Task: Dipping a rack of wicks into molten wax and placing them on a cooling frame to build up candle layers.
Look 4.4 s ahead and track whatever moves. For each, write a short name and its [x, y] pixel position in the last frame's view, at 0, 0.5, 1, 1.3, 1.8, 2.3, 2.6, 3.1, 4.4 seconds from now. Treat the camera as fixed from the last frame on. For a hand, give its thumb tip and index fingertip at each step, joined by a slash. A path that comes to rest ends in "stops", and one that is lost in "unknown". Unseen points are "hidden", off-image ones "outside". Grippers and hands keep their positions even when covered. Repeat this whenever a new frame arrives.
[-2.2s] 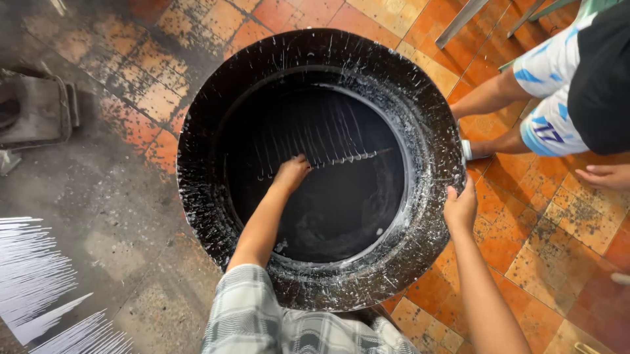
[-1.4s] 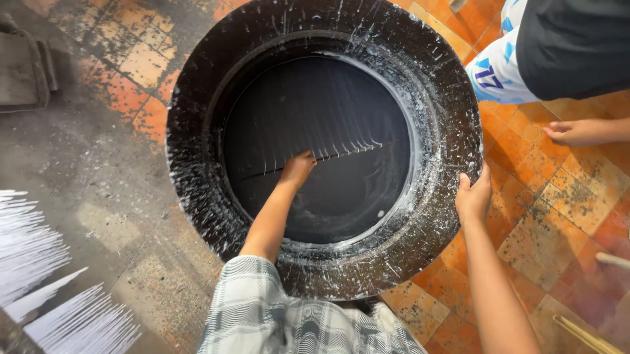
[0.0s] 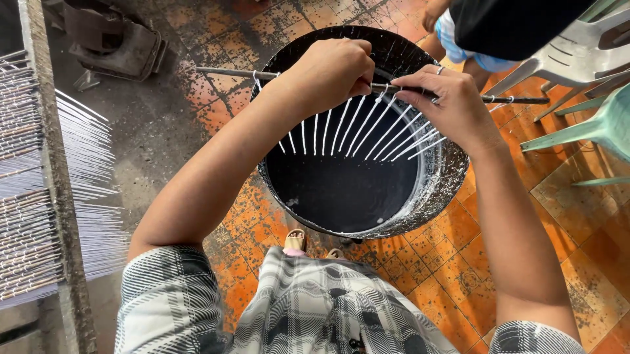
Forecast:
thin rod with hanging white wicks: [374, 88] [377, 91] [362, 73] [353, 110] [342, 160] [346, 139] [360, 99] [391, 91] [395, 104]
left hand: [364, 88]/[360, 89] [360, 94]/[356, 92] [354, 76]/[351, 73] [341, 113]/[339, 109] [336, 161]/[334, 161] [338, 143]/[336, 141] [353, 102]/[349, 99] [377, 92]/[376, 92] [342, 108]/[336, 101]
right hand: [397, 95]/[392, 80] [402, 97]/[393, 85] [461, 151]/[493, 138] [457, 173]/[476, 163] [460, 167]/[475, 160] [460, 170]/[476, 159] [467, 129]/[497, 117] [439, 104]/[434, 87] [444, 115]/[440, 100]

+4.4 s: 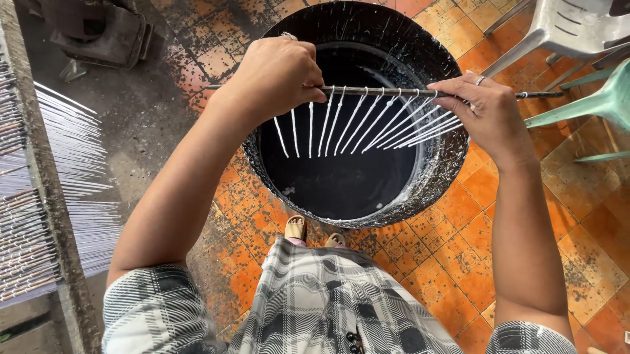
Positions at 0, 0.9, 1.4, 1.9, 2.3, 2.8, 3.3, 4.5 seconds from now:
thin rod with hanging white wicks: [382, 92] [389, 95] [362, 60] [348, 103] [341, 149] [340, 149] [353, 81] [396, 63]
left hand: [324, 98]/[318, 91] [379, 104]/[368, 96] [361, 63]/[355, 59] [341, 108]/[338, 103] [335, 152]/[334, 151] [325, 152]/[330, 151] [345, 73]/[344, 81] [378, 57]/[378, 60]
right hand: [435, 102]/[430, 87] [436, 106]/[430, 88] [460, 72]/[488, 48] [456, 147]/[487, 134] [456, 137]/[488, 121] [458, 136]/[485, 119] [447, 98]/[456, 79] [473, 83]/[482, 68]

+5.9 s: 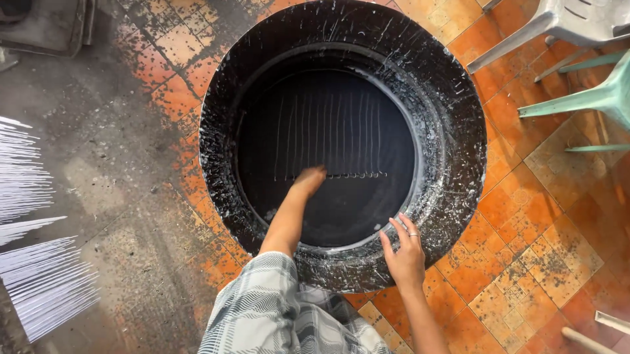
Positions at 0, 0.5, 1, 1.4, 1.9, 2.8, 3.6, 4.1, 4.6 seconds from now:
thin rod with hanging white wicks: [331, 176] [331, 160] [366, 138] [390, 204] [415, 247] [426, 257] [423, 236] [396, 172] [366, 115]
left hand: [323, 176]/[323, 175] [325, 159]/[323, 158] [350, 131]/[350, 137] [375, 191]/[378, 197] [314, 256]/[311, 245] [298, 264]/[301, 253] [410, 240]/[409, 220] [384, 176]/[378, 168] [357, 106]/[355, 110]
right hand: [380, 234]/[391, 220] [380, 237]/[386, 226] [440, 191]/[457, 164] [465, 232]/[461, 219] [484, 244]/[477, 232] [468, 250]/[464, 240] [465, 257]/[461, 239] [449, 210]/[466, 174] [409, 236]/[407, 218]

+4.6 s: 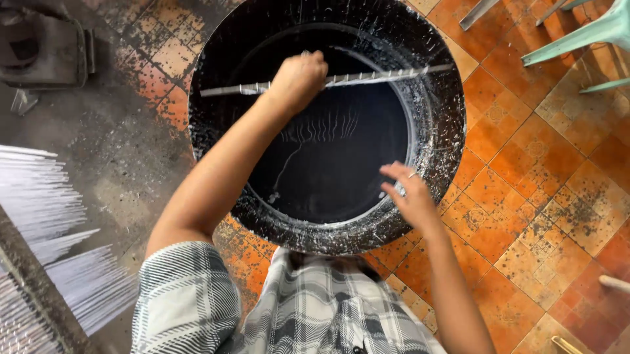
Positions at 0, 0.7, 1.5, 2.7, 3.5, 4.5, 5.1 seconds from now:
thin rod with hanging white wicks: [329, 81] [320, 140] [326, 99] [352, 172] [321, 72] [326, 149] [335, 107]
left hand: [318, 74]/[317, 78] [314, 146]/[313, 139] [314, 94]/[315, 100] [345, 165]/[337, 161] [318, 76]/[315, 68] [324, 151]/[322, 146] [333, 112]/[329, 105]
right hand: [383, 186]/[380, 170] [381, 195]/[391, 176] [447, 129]/[453, 103] [439, 207]/[444, 178] [376, 181]/[381, 154] [360, 201]/[361, 181] [380, 145]/[379, 117]

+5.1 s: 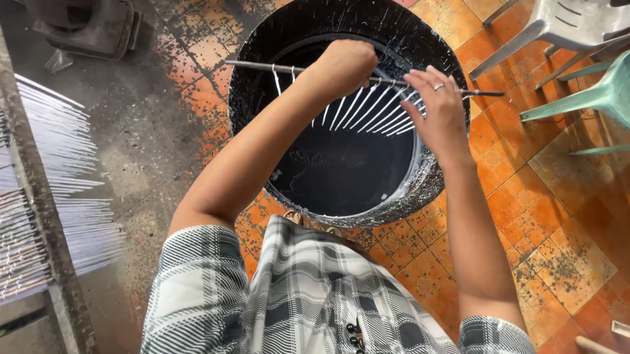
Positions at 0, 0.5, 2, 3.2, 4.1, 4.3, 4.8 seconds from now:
thin rod with hanging white wicks: [366, 79] [383, 103] [330, 98] [379, 59] [387, 78] [375, 92] [364, 73]
left hand: [363, 83]/[362, 76] [373, 100]/[375, 95] [302, 166]/[300, 168] [304, 170]/[298, 173] [342, 130]/[340, 127] [375, 99]/[373, 74] [357, 74]/[351, 71]
right hand: [403, 103]/[407, 77] [411, 117]/[408, 103] [354, 103]/[352, 99] [406, 68]/[402, 60] [415, 87]/[413, 75] [404, 98]/[401, 87] [409, 95]/[417, 68]

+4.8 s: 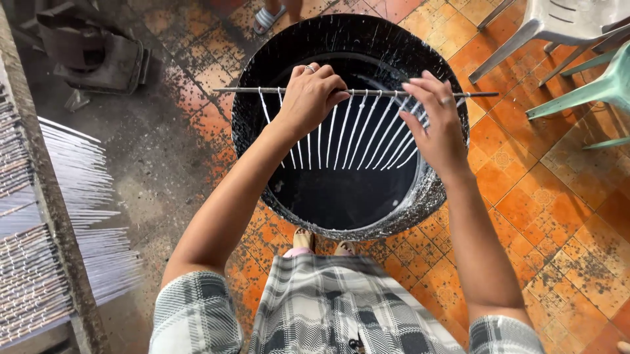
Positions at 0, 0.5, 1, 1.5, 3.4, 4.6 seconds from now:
thin rod with hanging white wicks: [356, 92] [340, 87] [337, 150] [349, 96] hidden outside
left hand: [349, 94]/[343, 92] [338, 91]/[333, 86] [334, 153]/[331, 150] [349, 98]/[343, 96] unknown
right hand: [400, 111]/[405, 85] [364, 207]/[364, 193] [365, 196]/[368, 186] [367, 203]/[366, 195] [253, 300]/[244, 292] [239, 320]/[233, 310]

